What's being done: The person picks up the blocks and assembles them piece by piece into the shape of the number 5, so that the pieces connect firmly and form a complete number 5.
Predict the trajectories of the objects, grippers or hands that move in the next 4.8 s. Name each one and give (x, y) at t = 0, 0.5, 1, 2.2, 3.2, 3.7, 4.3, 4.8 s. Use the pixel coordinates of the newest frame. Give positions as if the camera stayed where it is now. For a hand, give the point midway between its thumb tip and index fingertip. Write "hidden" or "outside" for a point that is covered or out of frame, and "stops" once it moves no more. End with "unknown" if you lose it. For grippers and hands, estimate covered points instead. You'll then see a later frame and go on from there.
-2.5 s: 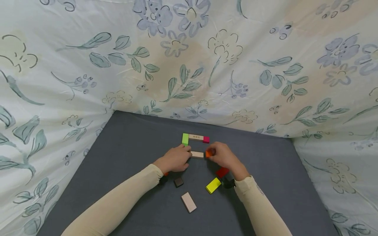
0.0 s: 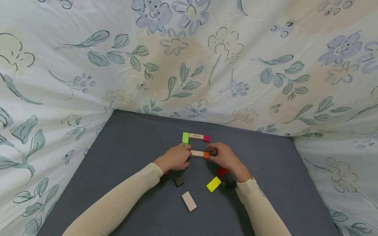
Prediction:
red rectangular block: (222, 172) (222, 172) (222, 172) (222, 169) (221, 167) (216, 166) (209, 166) (207, 166)
right hand: (208, 154) (224, 157) (233, 166) (223, 170) (222, 170) (216, 168) (209, 167) (208, 167)

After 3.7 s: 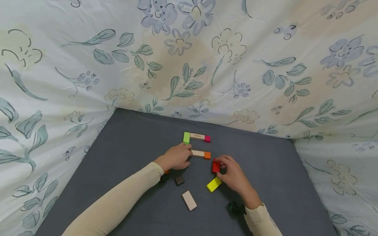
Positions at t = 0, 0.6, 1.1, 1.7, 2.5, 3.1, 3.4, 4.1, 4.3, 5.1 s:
red rectangular block: (216, 167) (209, 166) (208, 166) stops
right hand: (217, 168) (210, 168) (209, 167) (209, 167) (209, 167) (206, 166) (207, 164) (210, 158) (210, 156) (208, 158)

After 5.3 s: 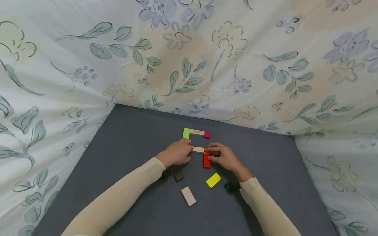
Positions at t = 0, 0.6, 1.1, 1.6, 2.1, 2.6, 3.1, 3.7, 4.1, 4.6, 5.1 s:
yellow rectangular block: (213, 180) (213, 180) (213, 180) (214, 180) (213, 179) (208, 176) (203, 174) stops
left hand: (192, 157) (200, 163) (211, 175) (217, 183) (214, 182) (209, 179) (204, 177) (205, 177) stops

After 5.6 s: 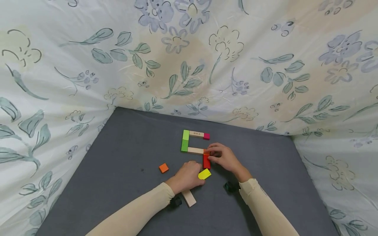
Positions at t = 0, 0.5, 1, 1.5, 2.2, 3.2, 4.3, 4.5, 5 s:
wide pale wooden block: (189, 198) (189, 198) (189, 198) (189, 198) (189, 197) (190, 183) stops
left hand: (204, 180) (201, 171) (191, 170) (195, 198) (191, 200) (192, 186) stops
right hand: (208, 155) (215, 156) (212, 165) (208, 170) stops

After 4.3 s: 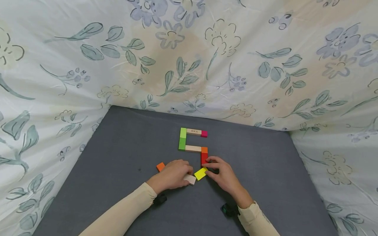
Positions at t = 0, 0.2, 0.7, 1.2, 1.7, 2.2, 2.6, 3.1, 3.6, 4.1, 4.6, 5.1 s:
left hand: (190, 181) (191, 181) (191, 181) (191, 181) (192, 179) (184, 176) (171, 172) (172, 175) (171, 176) (171, 177) (175, 174) (177, 174)
right hand: (205, 170) (205, 170) (204, 170) (204, 169) (204, 169) (203, 171) (204, 173) (195, 185) (194, 187) stops

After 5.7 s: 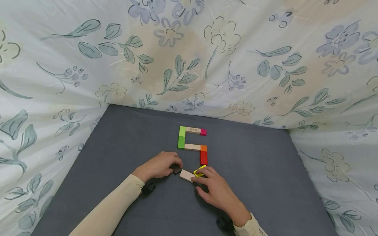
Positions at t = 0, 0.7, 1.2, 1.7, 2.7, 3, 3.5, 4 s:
small orange block: (160, 166) (160, 166) (160, 166) (160, 166) (160, 168) (160, 168) (163, 164) (174, 160)
left hand: (178, 170) (178, 169) (178, 168) (170, 155) (164, 171) (163, 171) (166, 166) (178, 162)

